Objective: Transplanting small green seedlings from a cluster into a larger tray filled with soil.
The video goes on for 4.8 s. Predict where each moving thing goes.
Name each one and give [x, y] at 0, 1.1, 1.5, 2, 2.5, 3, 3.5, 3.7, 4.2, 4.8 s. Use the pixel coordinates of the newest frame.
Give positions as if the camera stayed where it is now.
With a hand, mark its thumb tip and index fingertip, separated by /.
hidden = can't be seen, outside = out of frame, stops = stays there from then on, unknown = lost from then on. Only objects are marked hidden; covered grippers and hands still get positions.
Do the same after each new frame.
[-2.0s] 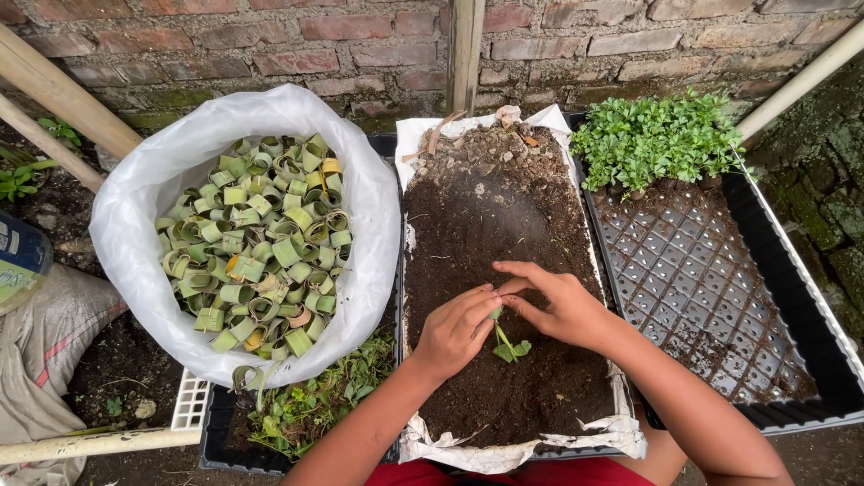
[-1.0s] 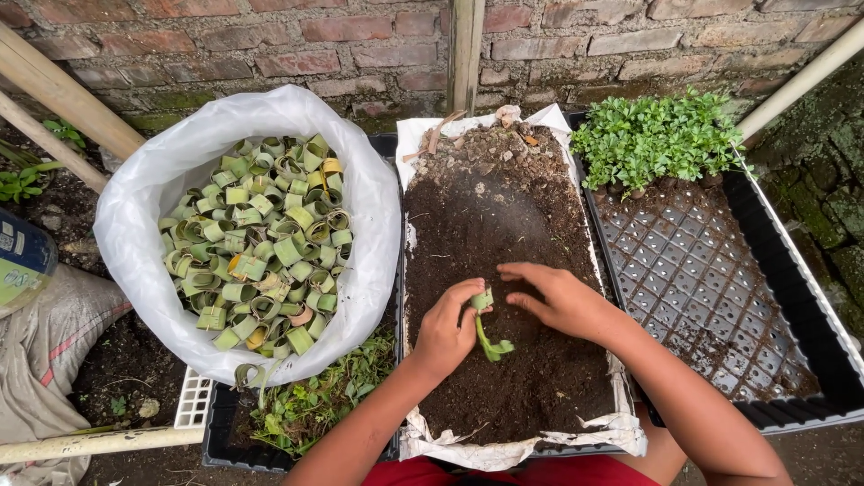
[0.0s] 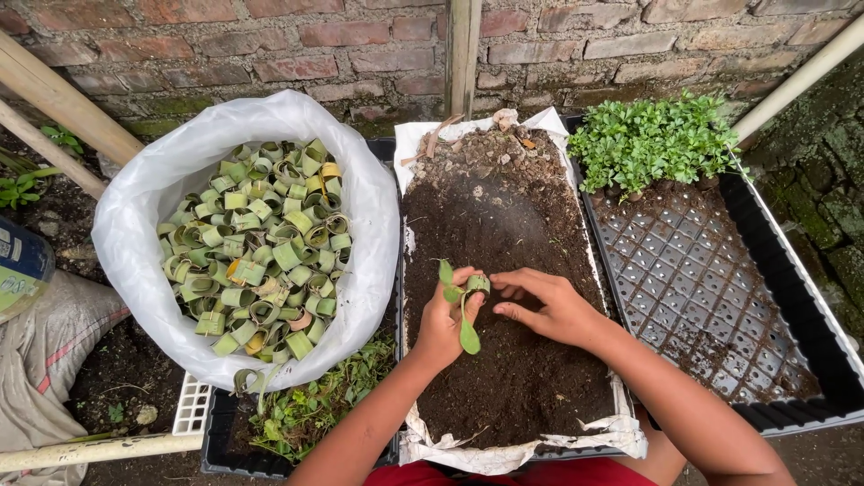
broad-leaved seedling in a leaf pot: [471, 290] [470, 293] [474, 292] [497, 292] [641, 197] [631, 197] [628, 191] stops
left hand: [474, 295]/[468, 271] [484, 303]/[477, 279] [486, 299]/[487, 277] [503, 313]/[495, 279] [503, 311]/[503, 289] [503, 312]/[505, 293] [564, 357]/[597, 316] [453, 272]/[448, 247] [272, 266]/[258, 230] [292, 288]/[305, 257]
right hand: [499, 306]/[489, 279] [489, 332]/[484, 267] [487, 321]/[479, 277] [497, 315]/[492, 296] [612, 222]/[626, 207] [616, 223]/[624, 205] [521, 325]/[513, 312] [508, 386]/[496, 333] [503, 334]/[461, 298] [475, 309]/[463, 287]

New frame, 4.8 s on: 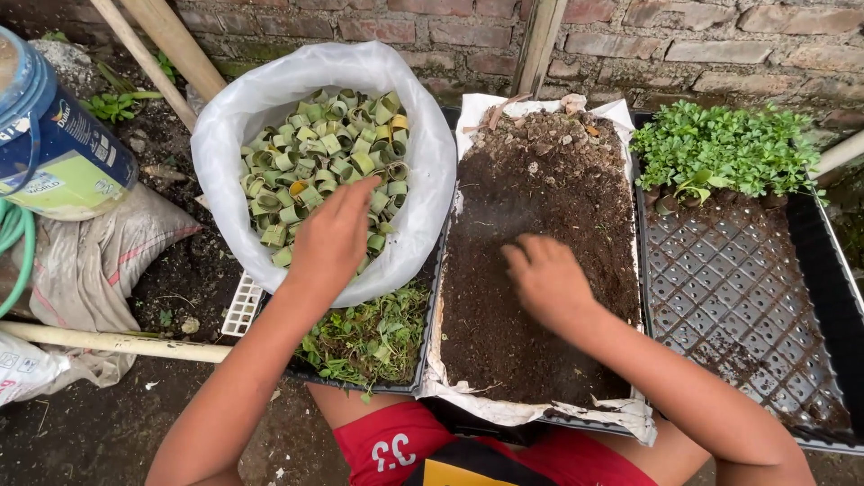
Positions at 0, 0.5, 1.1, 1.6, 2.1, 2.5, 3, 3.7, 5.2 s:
rolled green leaf pot: hidden [450, 278] [430, 301] [459, 339] [465, 346] [468, 345] [481, 330] [508, 315] [519, 272]
left hand: [359, 210]/[376, 184] [440, 287]/[459, 269] [420, 308]/[437, 290] [453, 355]/[463, 341] [457, 363]/[467, 347] [460, 363]/[472, 349] [472, 351]/[485, 338] [494, 339]/[512, 328] [474, 310]/[485, 278]
right hand: [515, 274]/[507, 252] [506, 264]/[501, 262] [477, 359]/[466, 341] [549, 297]/[511, 285] [544, 274]/[533, 251] [566, 252]/[545, 224] [576, 294]/[542, 265] [554, 280]/[523, 266] [526, 336]/[526, 305]

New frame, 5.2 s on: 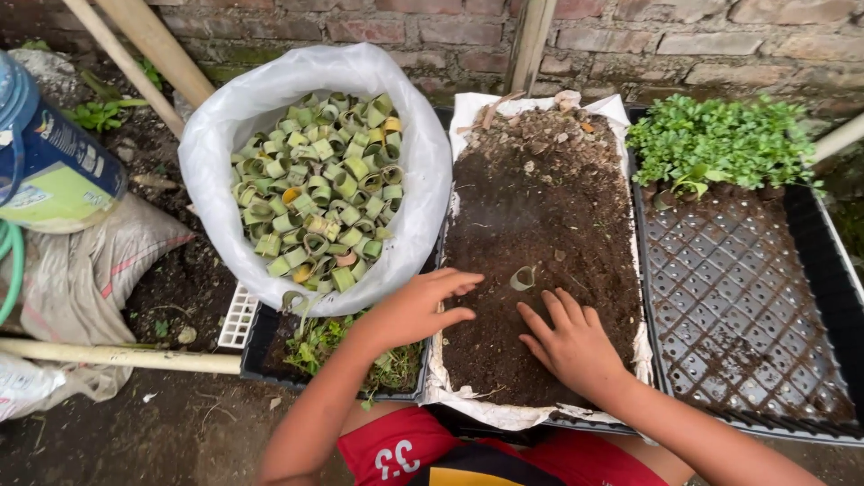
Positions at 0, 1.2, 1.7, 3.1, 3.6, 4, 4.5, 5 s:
thin green sprig: hidden hidden [446, 306] [412, 303] [459, 300] hidden hidden hidden
left hand: [471, 315]/[480, 281] [394, 331]/[402, 325] [424, 312]/[438, 304] [396, 309]/[397, 276] [387, 311]/[401, 288] [381, 340]/[399, 306] [362, 320]/[365, 283] [368, 304]/[356, 273]
right hand: [524, 338]/[524, 306] [514, 291]/[507, 274] [482, 307]/[471, 298] [419, 327]/[406, 302] [459, 300]/[451, 294] [428, 320]/[416, 316] [418, 309]/[411, 294] [401, 332]/[388, 307]

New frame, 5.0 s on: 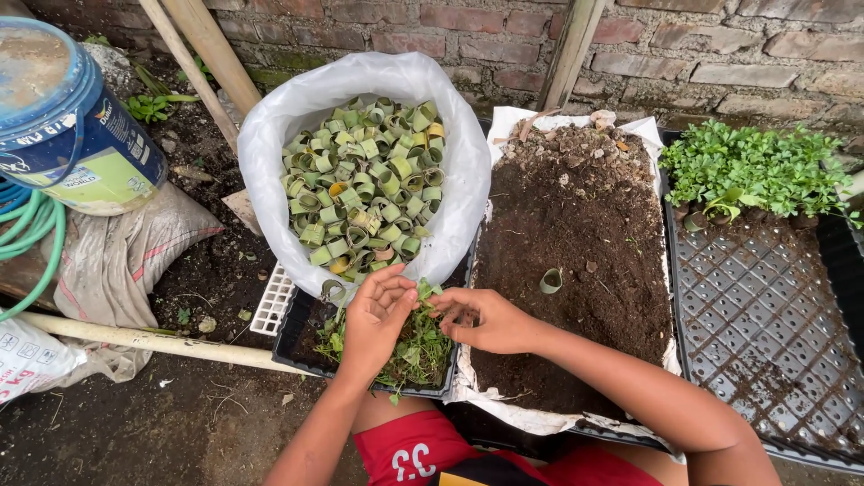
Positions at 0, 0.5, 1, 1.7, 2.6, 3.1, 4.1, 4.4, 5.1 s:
small green seedling: [427, 293] [443, 298] [479, 289] [550, 250] [552, 260] [546, 256] [548, 260] [553, 261] [549, 255]
left hand: [412, 296]/[402, 266] [433, 306]/[420, 272] [482, 289]/[475, 257] [547, 242]/[549, 221] [551, 260]/[548, 244] [549, 257]/[544, 242] [556, 259]/[563, 249] [560, 262]/[564, 246] [555, 258]/[548, 241]
right hand: [442, 326]/[429, 301] [433, 314]/[421, 306] [507, 312]/[499, 306] [591, 319]/[590, 298] [631, 224]/[625, 255] [624, 223]/[612, 254] [599, 309]/[590, 294] [586, 266]/[575, 262] [573, 320]/[582, 271]

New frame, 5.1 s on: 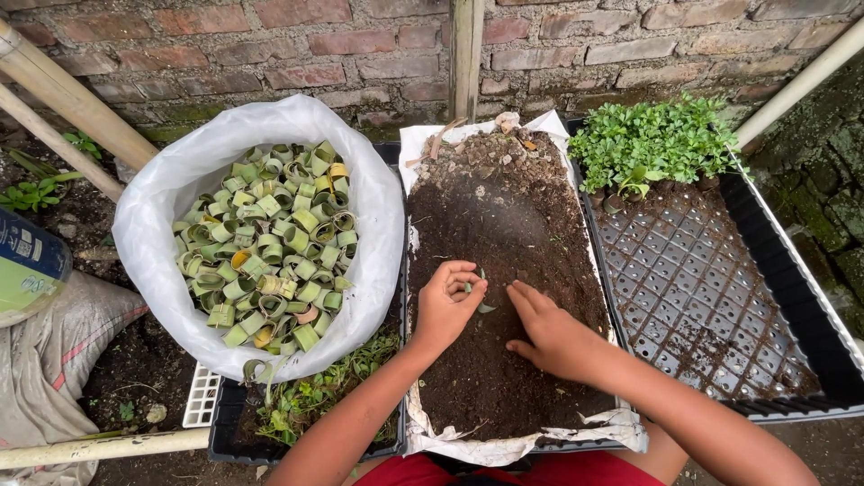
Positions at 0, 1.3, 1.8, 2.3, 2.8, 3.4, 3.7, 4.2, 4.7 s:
left hand: [481, 284]/[472, 268] [478, 284]/[467, 266] [476, 283]/[465, 266] [474, 284]/[465, 267] [464, 277]/[458, 264] [488, 289]/[493, 281] [490, 295]/[491, 279] [475, 278]/[487, 275] [490, 289]/[489, 278]
right hand: [510, 346]/[511, 292] [475, 344]/[482, 287] [480, 323]/[493, 288] [485, 318]/[490, 294] [487, 315]/[488, 269] [491, 308]/[499, 262] [496, 339]/[516, 272] [517, 302]/[500, 288] [506, 315]/[517, 265]

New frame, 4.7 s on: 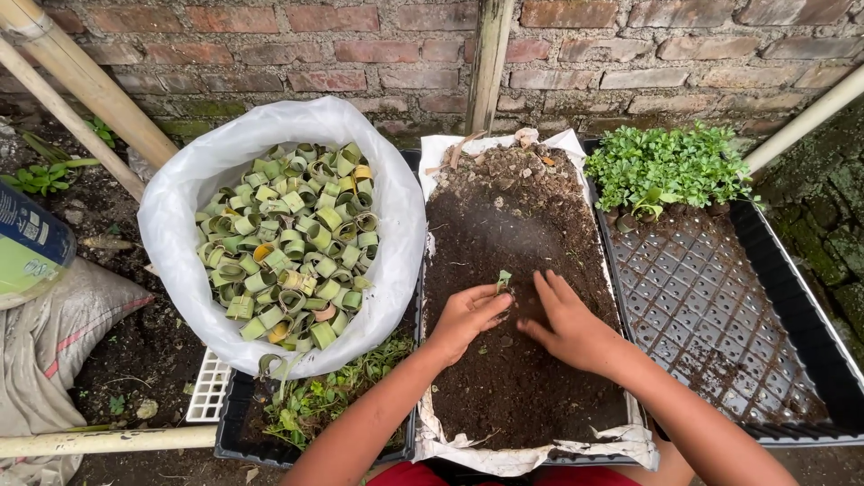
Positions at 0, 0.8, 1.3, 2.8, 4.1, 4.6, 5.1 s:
rolled green leaf pot: [501, 302] [503, 305] [504, 301] [503, 301] [513, 307] [518, 313] [523, 316]
small green seedling: [504, 281] [509, 301] [508, 286] [503, 288] [525, 318] [526, 320] [532, 321]
left hand: [509, 298]/[506, 288] [505, 302]/[505, 290] [497, 291]/[507, 284] [493, 283]/[501, 284] [512, 316]/[513, 278] [511, 315]/[515, 285] [512, 323]/[497, 276]
right hand: [524, 325]/[536, 276] [534, 319]/[529, 327] [568, 251]/[554, 272] [557, 231]/[564, 271] [534, 310]/[532, 304] [550, 336]/[546, 327] [534, 294]/[516, 283]

